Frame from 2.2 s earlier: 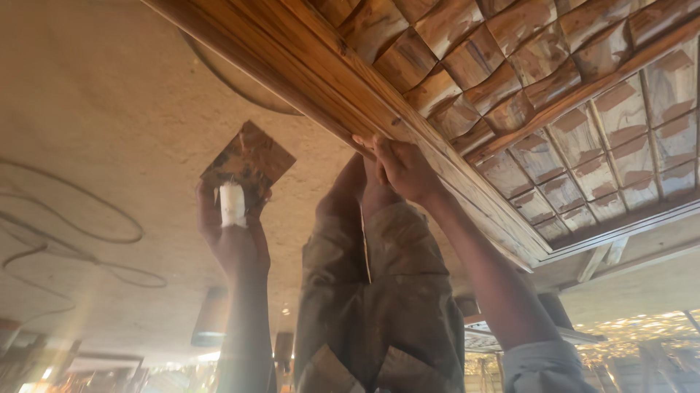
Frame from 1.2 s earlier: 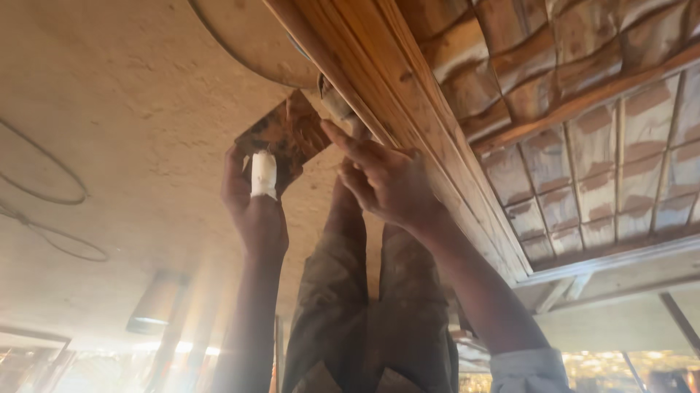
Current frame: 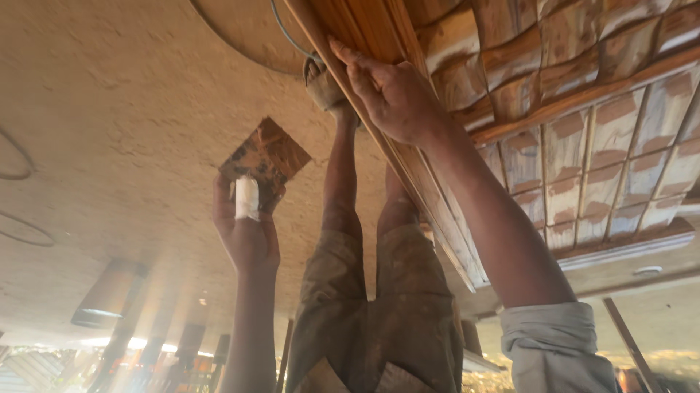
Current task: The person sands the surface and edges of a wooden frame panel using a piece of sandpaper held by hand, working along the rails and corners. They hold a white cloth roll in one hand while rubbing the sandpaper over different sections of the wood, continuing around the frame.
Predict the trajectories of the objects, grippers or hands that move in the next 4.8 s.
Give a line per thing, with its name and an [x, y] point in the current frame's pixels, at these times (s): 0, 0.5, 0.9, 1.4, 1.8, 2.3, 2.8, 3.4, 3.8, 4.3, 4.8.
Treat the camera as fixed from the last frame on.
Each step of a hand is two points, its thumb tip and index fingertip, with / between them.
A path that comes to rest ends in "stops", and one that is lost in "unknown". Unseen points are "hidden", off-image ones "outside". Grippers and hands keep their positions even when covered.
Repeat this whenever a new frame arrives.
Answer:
square metal scraper plate smeared with brown filler: [265, 160] [277, 167] [295, 171] [306, 184] [300, 191] [277, 201] [279, 195] [306, 178] [305, 179] [293, 175] [318, 198]
left hand: [252, 188]/[236, 162] [259, 195]/[243, 169] [276, 200]/[262, 171] [291, 209]/[278, 182] [278, 213]/[269, 189] [263, 223]/[251, 201] [259, 213]/[253, 191] [290, 204]/[285, 183] [289, 206]/[278, 176] [277, 200]/[271, 180] [303, 218]/[298, 201]
right hand: [349, 74]/[336, 45] [388, 139]/[370, 129] [400, 158]/[380, 148] [409, 132]/[367, 126] [412, 134]/[391, 141] [404, 127]/[372, 116] [423, 163]/[392, 148] [348, 235]/[329, 206] [341, 218]/[342, 184] [398, 191]/[392, 166] [412, 163]/[392, 143]

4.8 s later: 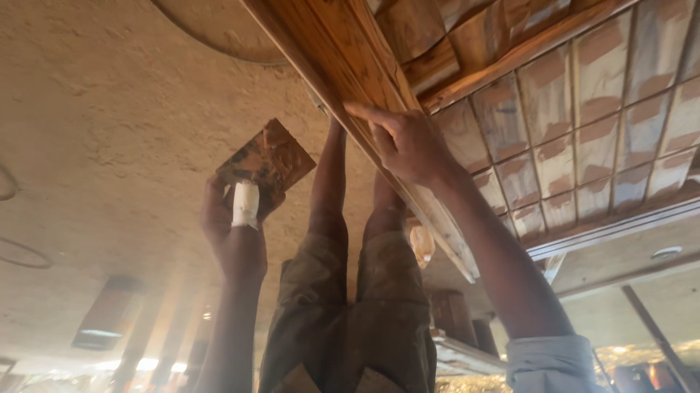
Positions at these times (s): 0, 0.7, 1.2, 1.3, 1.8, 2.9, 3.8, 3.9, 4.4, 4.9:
square metal scraper plate smeared with brown filler: [266, 166] [282, 165] [303, 170] [298, 173] [302, 182] [314, 182] [283, 192] [283, 194] [290, 200] [325, 213]
left hand: [248, 189]/[242, 170] [264, 187]/[261, 170] [289, 191]/[284, 175] [286, 195]/[281, 177] [289, 203]/[282, 185] [299, 213]/[284, 190] [268, 214]/[262, 196] [270, 210]/[266, 195] [276, 217]/[271, 201] [308, 234]/[305, 215]
right hand: [374, 122]/[350, 99] [393, 144]/[367, 131] [347, 203]/[333, 180] [357, 197]/[341, 177] [367, 139]/[358, 120] [373, 203]/[359, 174] [394, 161]/[370, 143] [401, 153]/[378, 134] [406, 170]/[379, 149] [416, 205]/[400, 190]

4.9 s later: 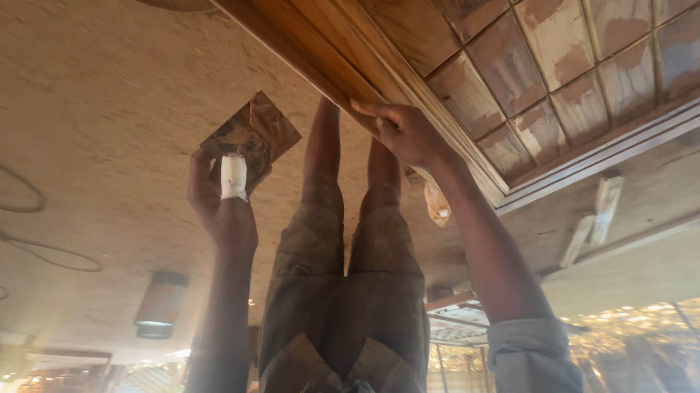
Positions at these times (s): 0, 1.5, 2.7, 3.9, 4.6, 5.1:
square metal scraper plate smeared with brown filler: [250, 139] [259, 147] [279, 151] [271, 169] [284, 170] [274, 175]
left hand: [232, 165]/[223, 143] [241, 171]/[233, 152] [264, 178]/[257, 160] [259, 192]/[248, 175] [269, 193]/[259, 174] [258, 195]/[250, 179]
right hand: [376, 118]/[353, 102] [380, 123]/[355, 109] [340, 159]/[306, 132] [375, 99]/[354, 83] [406, 136]/[382, 124] [374, 101]/[339, 79]

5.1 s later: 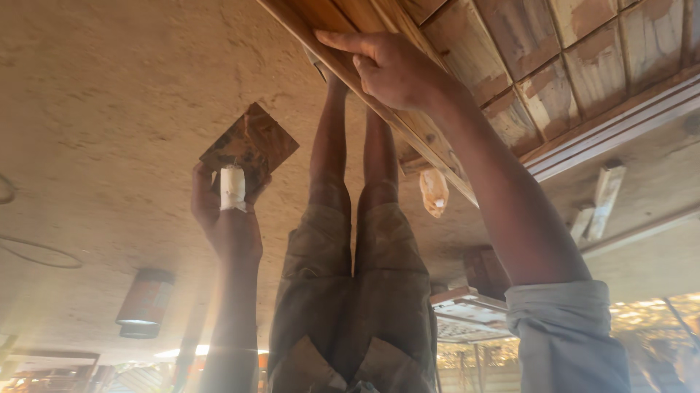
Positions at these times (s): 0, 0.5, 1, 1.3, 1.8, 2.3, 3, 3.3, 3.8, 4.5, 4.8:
square metal scraper plate smeared with brown filler: [249, 150] [244, 144] [312, 144] [344, 151] [332, 170] [337, 162] [346, 160] [340, 166] [338, 169] [351, 175] [348, 175]
left hand: [230, 172]/[220, 153] [224, 166]/[216, 147] [298, 171]/[290, 149] [332, 182]/[317, 158] [323, 191]/[316, 177] [326, 188]/[313, 170] [337, 191]/[322, 167] [330, 192]/[318, 173] [331, 196]/[320, 176] [340, 194]/[331, 177] [338, 194]/[331, 179]
right hand: [366, 63]/[324, 36] [418, 133]/[396, 109] [385, 160]/[369, 132] [399, 180]/[385, 155] [377, 113]/[372, 76] [401, 113]/[391, 93] [403, 154]/[406, 157] [392, 121]/[390, 88] [403, 135]/[403, 106] [397, 187]/[391, 164] [389, 126]/[387, 88]

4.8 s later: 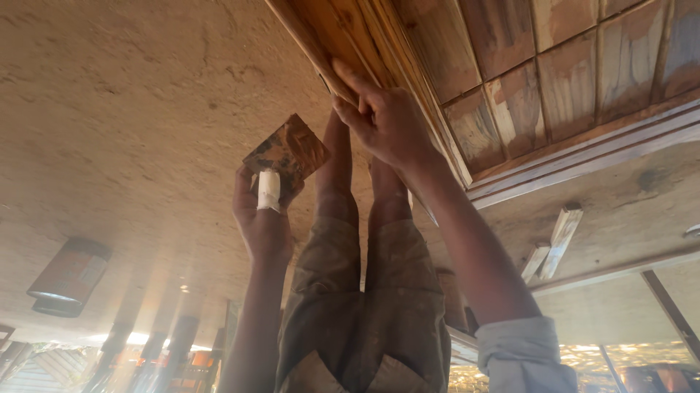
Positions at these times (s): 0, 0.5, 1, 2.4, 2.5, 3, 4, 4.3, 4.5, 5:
square metal scraper plate smeared with brown filler: [287, 156] [281, 159] [293, 153] [300, 168] [300, 170] [293, 195] [308, 213] [311, 210] [316, 208] [327, 195]
left hand: [271, 176]/[266, 158] [265, 178]/[259, 160] [275, 174]/[269, 153] [284, 190]/[276, 169] [281, 190]/[276, 171] [277, 216]/[270, 193] [295, 229]/[293, 210] [293, 232]/[284, 212] [302, 227]/[295, 206] [314, 217]/[309, 193]
right hand: [339, 108]/[344, 65] [333, 92]/[333, 51] [383, 154]/[379, 136] [357, 128]/[356, 94] [377, 135]/[369, 105] [376, 161]/[392, 125] [382, 133]/[387, 95] [371, 145]/[378, 107] [389, 142]/[381, 109] [364, 193]/[353, 172]

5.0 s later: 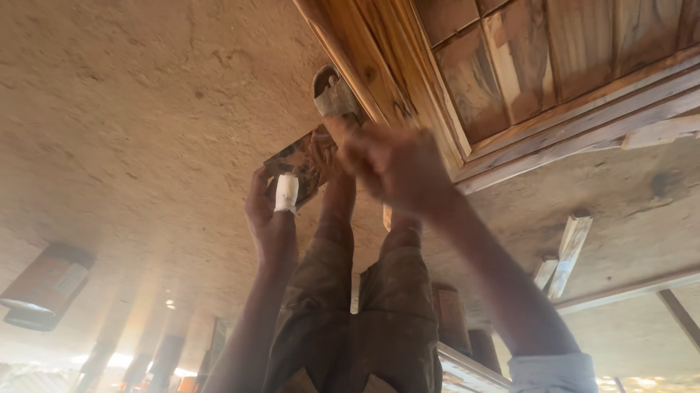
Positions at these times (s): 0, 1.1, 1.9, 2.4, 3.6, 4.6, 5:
square metal scraper plate smeared with brown filler: [303, 163] [313, 153] [315, 172] [314, 185] [333, 203] [336, 200] [341, 198]
left hand: [287, 187]/[282, 160] [290, 173]/[286, 150] [297, 193]/[289, 168] [295, 209]/[285, 184] [319, 221]/[314, 202] [320, 222]/[313, 199] [325, 219]/[318, 196]
right hand: [341, 144]/[330, 125] [359, 60]/[349, 47] [409, 108]/[376, 105] [375, 72]/[351, 67] [408, 129]/[373, 114] [427, 161]/[400, 159] [393, 242]/[375, 207]

